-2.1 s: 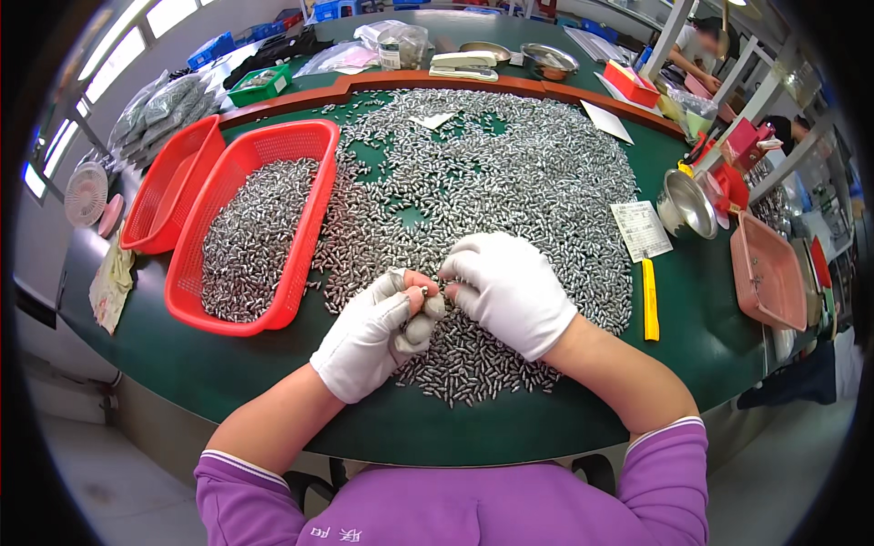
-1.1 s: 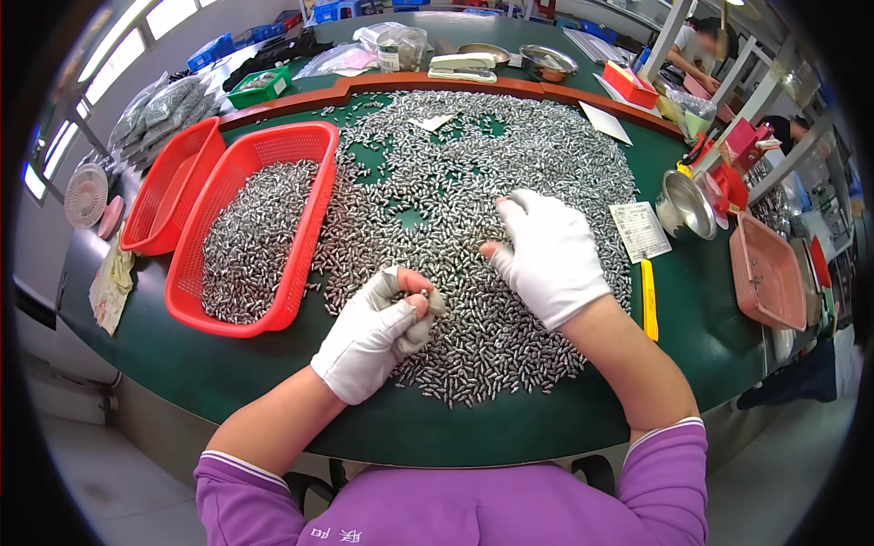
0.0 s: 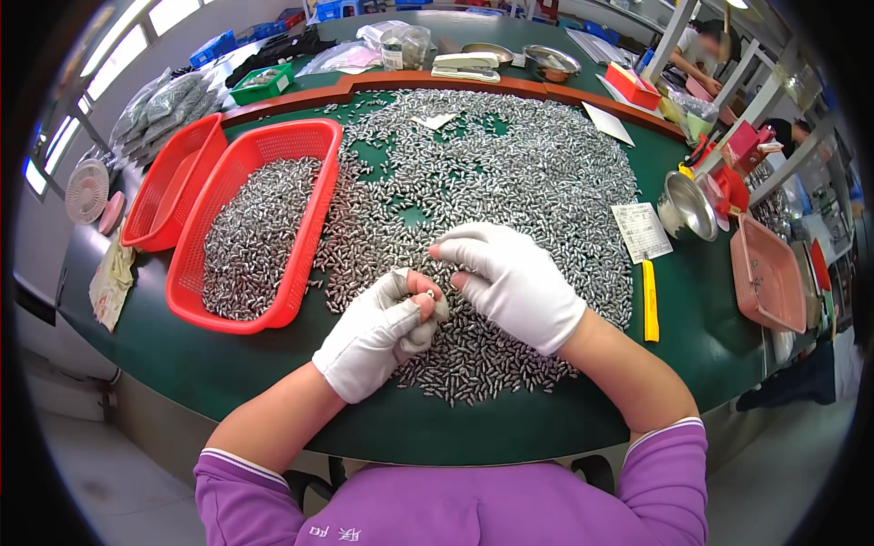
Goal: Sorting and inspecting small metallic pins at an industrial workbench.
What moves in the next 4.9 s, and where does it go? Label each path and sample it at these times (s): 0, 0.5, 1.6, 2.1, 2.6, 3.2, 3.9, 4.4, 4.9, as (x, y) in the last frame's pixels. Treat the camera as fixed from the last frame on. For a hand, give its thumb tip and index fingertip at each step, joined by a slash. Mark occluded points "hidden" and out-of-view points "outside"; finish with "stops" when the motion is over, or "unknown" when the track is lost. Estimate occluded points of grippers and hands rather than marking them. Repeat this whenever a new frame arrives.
right hand: (455, 285)/(438, 260) (455, 279)/(457, 268) (452, 280)/(457, 267) (441, 291)/(435, 274) (456, 282)/(461, 272) (438, 302)/(435, 284) (454, 284)/(460, 270) (457, 296)/(460, 283) (447, 284)/(447, 272)

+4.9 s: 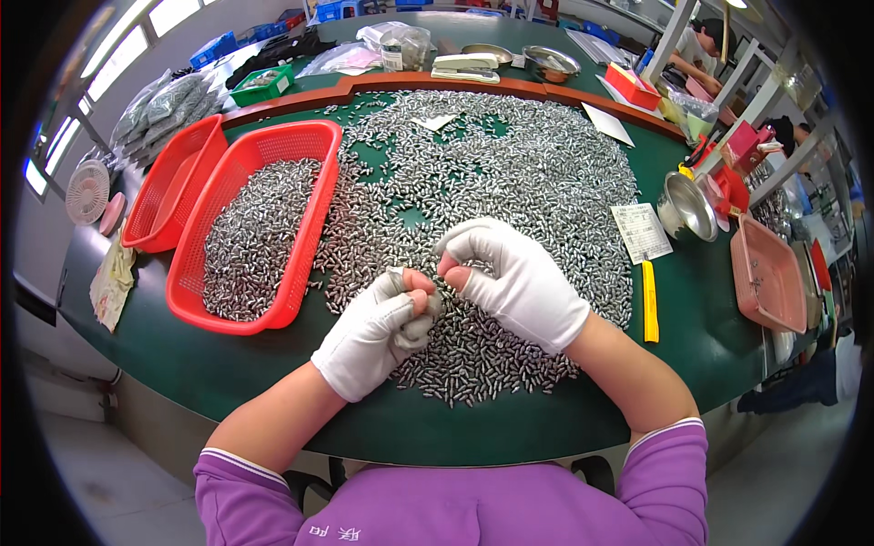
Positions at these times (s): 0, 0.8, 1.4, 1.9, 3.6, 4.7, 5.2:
left hand: (418, 294)/(422, 287) (415, 285)/(427, 286) (398, 277)/(416, 278) (406, 285)/(421, 278) (422, 298)/(433, 292) (421, 292)/(422, 290) (414, 288)/(425, 285)
right hand: (447, 284)/(447, 272) (452, 282)/(451, 270) (448, 316)/(452, 298) (449, 286)/(452, 270) (448, 300)/(455, 281) (455, 293)/(460, 279) (456, 288)/(460, 280)

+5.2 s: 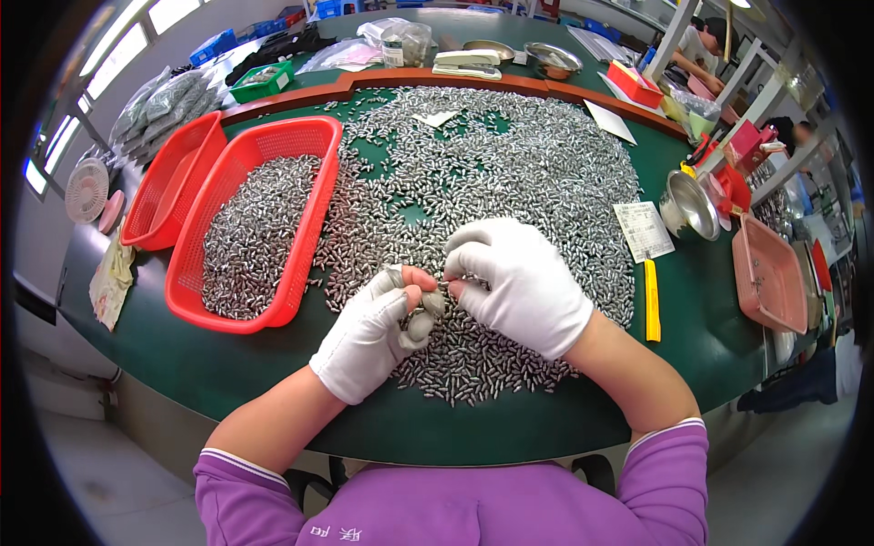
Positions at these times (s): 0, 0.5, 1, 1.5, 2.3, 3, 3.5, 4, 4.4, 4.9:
handful of small metal pins: (408, 319) (411, 319) (414, 319) (417, 319) (421, 336) (425, 350) hidden hidden hidden hidden
left hand: (414, 287)/(426, 284) (425, 294)/(431, 297) (424, 291)/(434, 293) (416, 290)/(428, 294) (447, 330)/(449, 322) (441, 321)/(455, 314) (448, 332)/(454, 326) (450, 330)/(451, 324) (451, 332)/(448, 324) (441, 314)/(448, 315)
right hand: (457, 287)/(461, 279) (450, 302)/(451, 287) (447, 304)/(457, 286) (464, 320)/(464, 309) (464, 338)/(469, 318) (485, 313)/(495, 302) (464, 347)/(472, 326) (472, 335)/(483, 319) (469, 333)/(469, 316) (501, 298)/(505, 260)

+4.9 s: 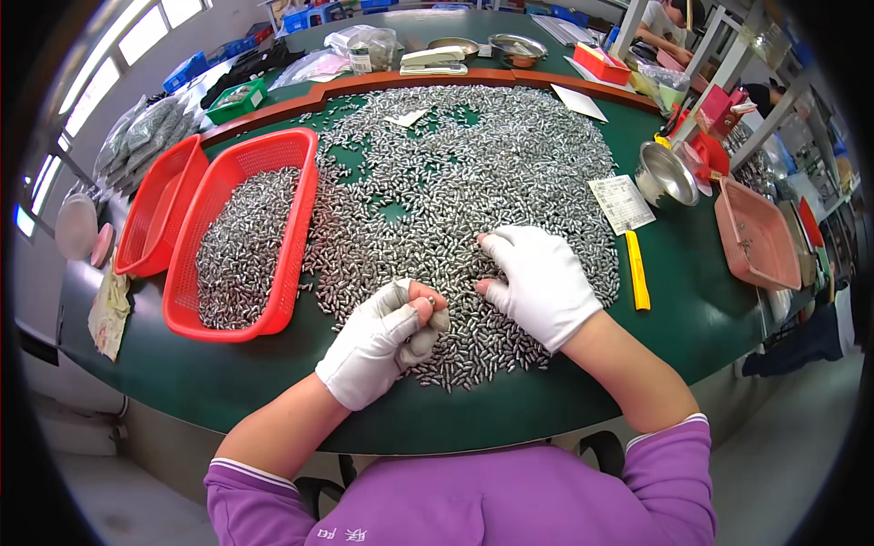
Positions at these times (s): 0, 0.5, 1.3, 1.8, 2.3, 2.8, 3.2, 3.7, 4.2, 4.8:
right hand: (485, 282)/(485, 245) (486, 190)/(475, 178) (450, 293)/(452, 278) (443, 308)/(435, 282) (472, 288)/(473, 276) (447, 310)/(445, 291) (469, 290)/(471, 275) (444, 313)/(447, 290) (466, 290)/(468, 275) (447, 313)/(448, 292)

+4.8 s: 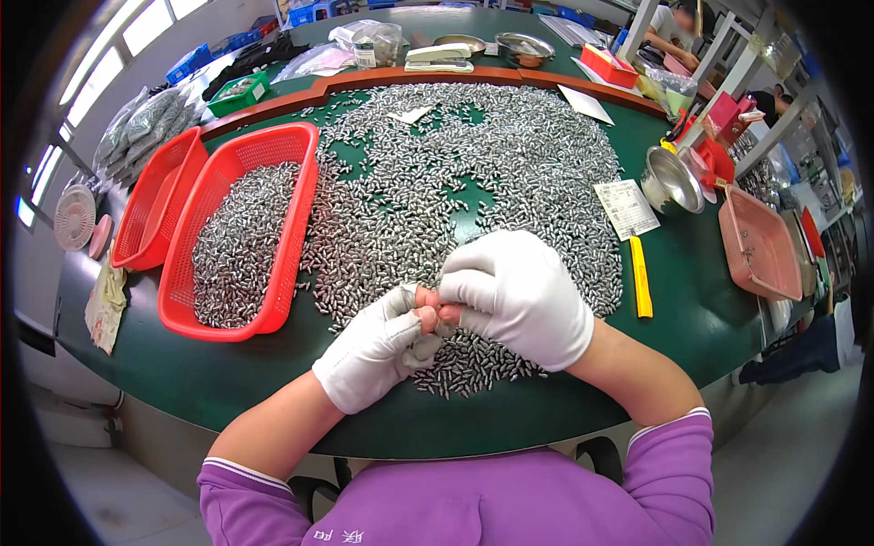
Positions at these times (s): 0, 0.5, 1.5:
right hand: (448, 317)/(450, 296) (468, 292)/(470, 280) (461, 293)/(460, 276)

